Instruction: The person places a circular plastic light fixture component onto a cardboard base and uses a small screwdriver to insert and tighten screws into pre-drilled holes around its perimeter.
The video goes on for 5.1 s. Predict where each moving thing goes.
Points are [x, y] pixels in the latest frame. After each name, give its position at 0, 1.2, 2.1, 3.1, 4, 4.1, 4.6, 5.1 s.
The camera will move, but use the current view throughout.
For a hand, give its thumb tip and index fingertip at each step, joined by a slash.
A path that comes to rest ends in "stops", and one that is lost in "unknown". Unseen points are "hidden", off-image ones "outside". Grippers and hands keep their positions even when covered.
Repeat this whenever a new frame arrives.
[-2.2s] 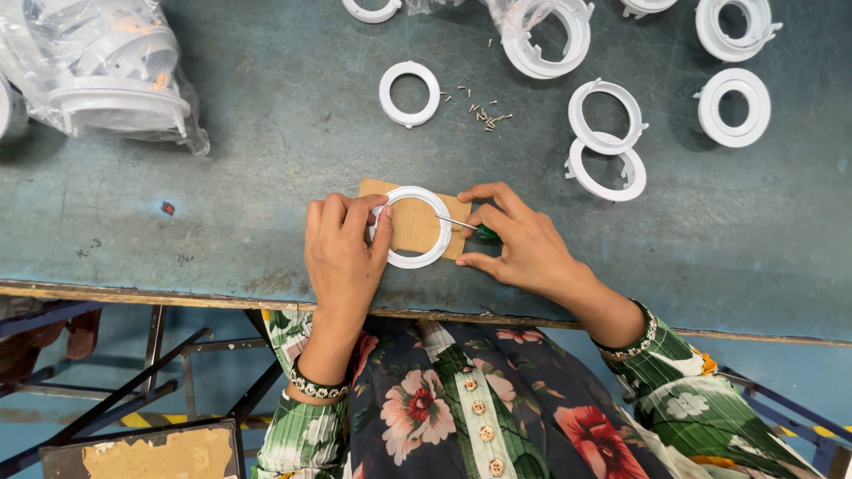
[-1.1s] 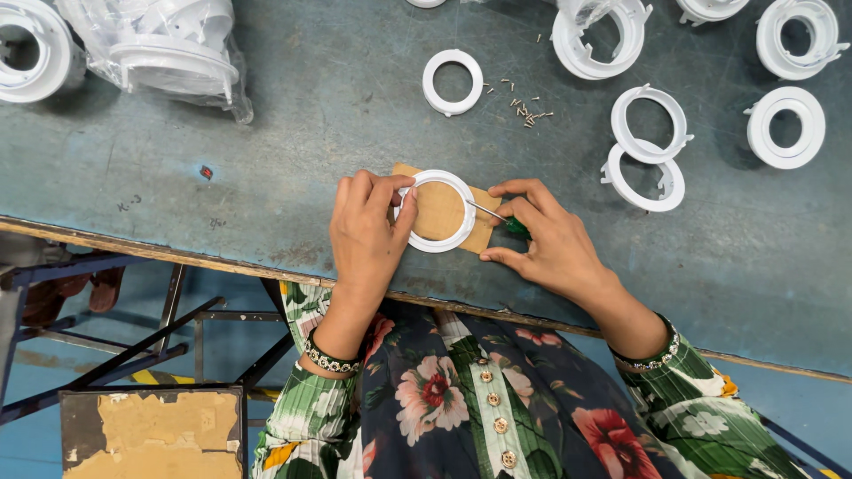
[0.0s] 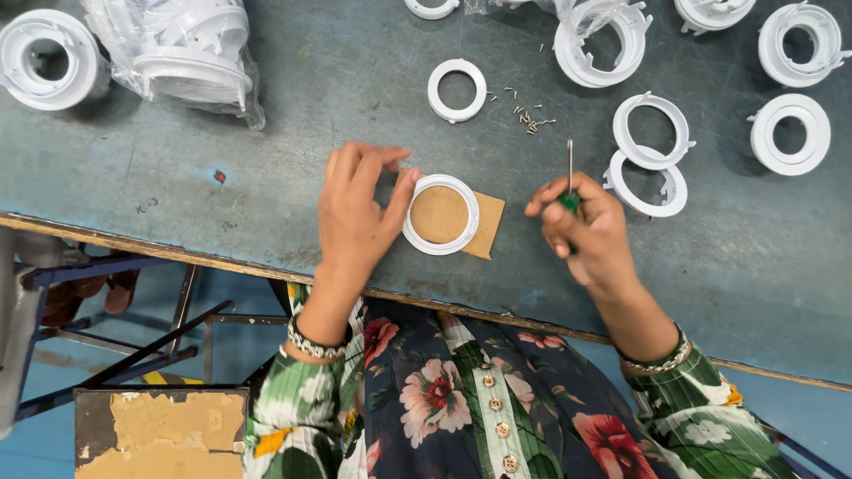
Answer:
green-handled screwdriver: [570, 194] outside [503, 219] [527, 179] [525, 184] [525, 184] [525, 186] [517, 202]
small white plastic ring: [457, 90] [457, 90] [387, 131] [432, 202] [440, 212] stops
left hand: [414, 173]/[402, 153] [355, 118]/[349, 104] [407, 163]/[392, 96] [421, 235]/[449, 177] [430, 247]/[460, 184] [430, 246]/[461, 183] [438, 236]/[451, 187] [399, 230]/[393, 198]
right hand: [549, 211]/[549, 200] outside [468, 249]/[492, 222] [498, 197]/[502, 181] [496, 200]/[497, 186] [495, 200]/[497, 186] [497, 201]/[498, 187] [481, 226]/[490, 202]

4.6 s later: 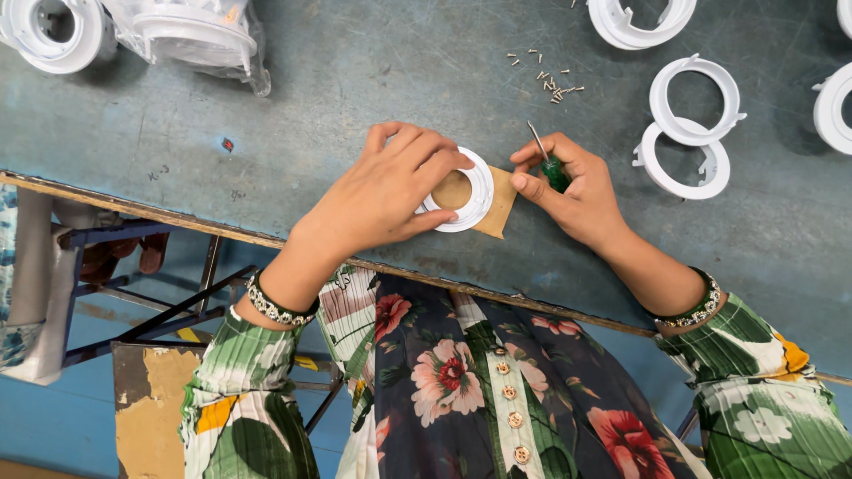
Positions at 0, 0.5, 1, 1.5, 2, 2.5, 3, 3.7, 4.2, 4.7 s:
green-handled screwdriver: [549, 162] [538, 181] [532, 174] [520, 187] [521, 192] [598, 139] [636, 132] [616, 139] [590, 149] [583, 152]
small silver screw: hidden hidden hidden hidden hidden hidden hidden [524, 119] [520, 136] [516, 145]
left hand: [450, 216]/[464, 165] [408, 210]/[400, 176] [440, 222]/[437, 193] [467, 203]/[463, 196] [470, 203]/[462, 200] [475, 150]/[468, 138] [531, 75]/[523, 60] [518, 120]/[527, 111] [504, 134]/[512, 115] [506, 145]/[507, 119]
right hand: [516, 179]/[519, 163] [497, 206]/[509, 180] [493, 203]/[505, 179] [486, 217]/[496, 182] [489, 218]/[496, 185] [576, 159]/[562, 146] [643, 142]/[617, 118] [613, 153]/[631, 133] [589, 159]/[605, 147] [586, 159]/[594, 155]

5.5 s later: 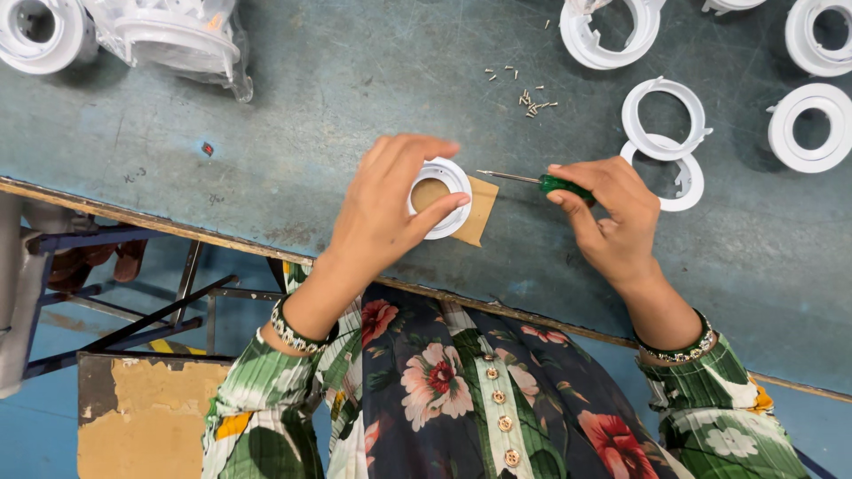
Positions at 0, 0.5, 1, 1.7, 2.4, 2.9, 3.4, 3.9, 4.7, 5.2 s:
green-handled screwdriver: [546, 182] [535, 220] [527, 224] stops
small silver screw: [482, 172] [481, 209] [480, 210] [482, 211] [486, 213] [486, 215] [484, 213] [483, 213] hidden hidden
left hand: [463, 200]/[448, 149] [452, 229]/[446, 207] stops
right hand: [548, 191]/[556, 171] [540, 230]/[546, 213] [529, 231]/[535, 217] [530, 227]/[533, 211] [519, 231]/[541, 213] [513, 235]/[540, 211] [511, 234]/[537, 210] [513, 232]/[536, 210] [509, 229]/[536, 208] [519, 217]/[526, 211]

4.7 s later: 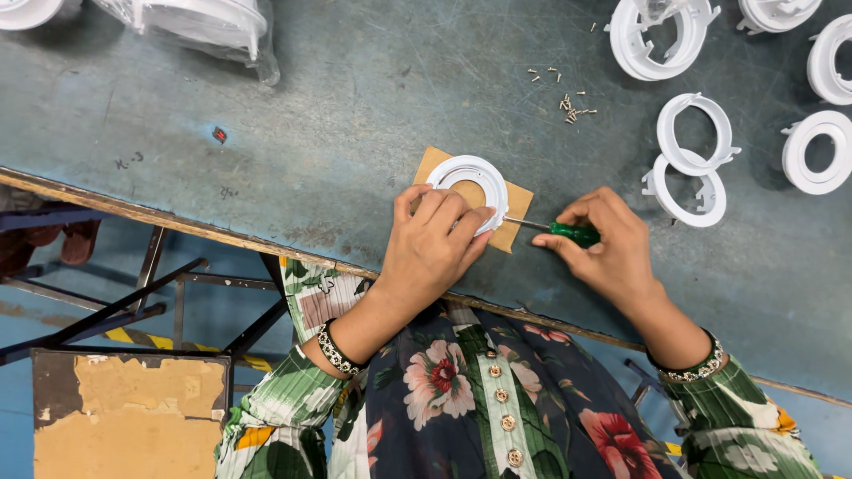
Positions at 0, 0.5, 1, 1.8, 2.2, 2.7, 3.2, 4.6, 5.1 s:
green-handled screwdriver: [552, 229] [548, 230] [561, 221] [560, 221] [624, 174] [629, 170] [623, 172] [624, 175] [615, 178]
large white plastic ring: [466, 197] [465, 198] [455, 206] [449, 197] stops
small white plastic ring: [466, 198] [465, 199] [455, 206] [449, 197] stops
left hand: [488, 234]/[489, 211] [488, 233]/[489, 213] [456, 245]/[463, 235] [477, 224]/[472, 195] [551, 135]/[554, 124] [553, 107]/[549, 106] [540, 119]/[539, 108] [552, 98]/[550, 95] [559, 149]/[565, 139]
right hand: [536, 239]/[565, 220] [545, 227]/[551, 221] [549, 227]/[573, 219] [551, 225]/[570, 214] [626, 189]/[637, 167] [628, 185]/[642, 164] [624, 188]/[635, 165] [624, 191]/[636, 168] [615, 191]/[630, 176]

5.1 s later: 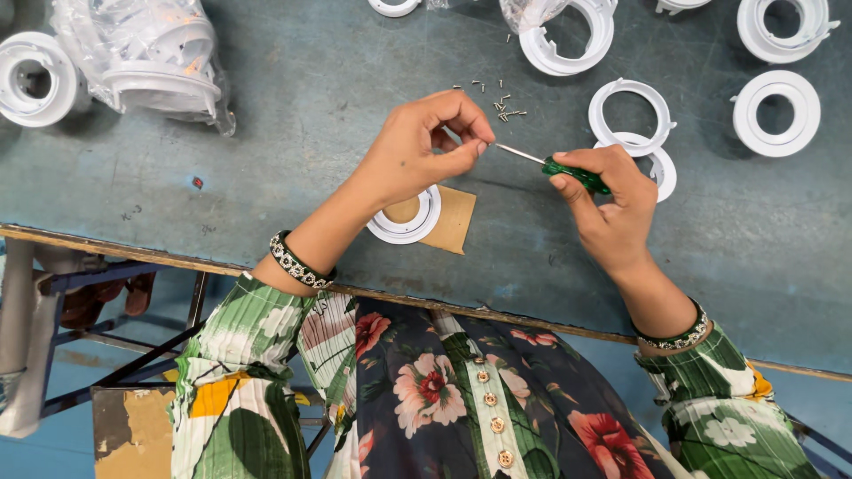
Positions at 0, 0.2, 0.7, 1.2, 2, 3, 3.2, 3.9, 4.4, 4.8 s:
green-handled screwdriver: [549, 164] [545, 165] [542, 164] [539, 165] [509, 179] [501, 199] [500, 198] [496, 197] [501, 195] [501, 202]
small silver screw: [491, 144] [488, 146] [485, 144] [482, 158] [453, 177] [449, 201] [452, 199] [453, 197] [458, 199] [462, 202]
left hand: [480, 147]/[483, 137] [481, 152]/[481, 136] [480, 146]/[479, 119] [475, 157]/[472, 116] [432, 218]/[412, 191] [433, 221]/[424, 195] stops
right hand: [552, 176]/[562, 159] [547, 178]/[557, 161] [544, 177]/[555, 161] [544, 173]/[549, 163] [515, 190]/[515, 171] [509, 210]/[505, 190] [508, 209]/[504, 188] [498, 211]/[504, 183] [494, 208]/[510, 178] [501, 211]/[506, 191]

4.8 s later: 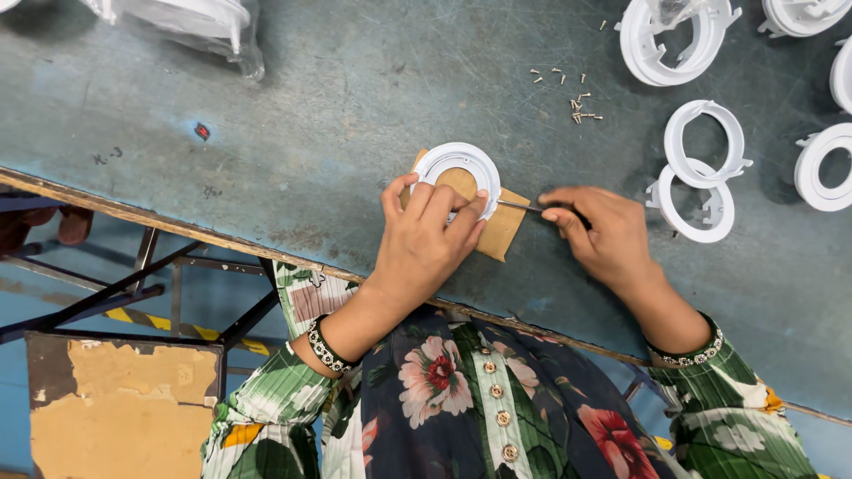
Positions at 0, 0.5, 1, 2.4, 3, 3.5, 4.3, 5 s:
right hand: [541, 219]/[552, 200] [537, 219]/[549, 196] [539, 214]/[549, 199] [539, 224]/[566, 202] [542, 220]/[560, 206] [542, 222]/[561, 204] [532, 234]/[561, 207] [540, 221]/[562, 201]

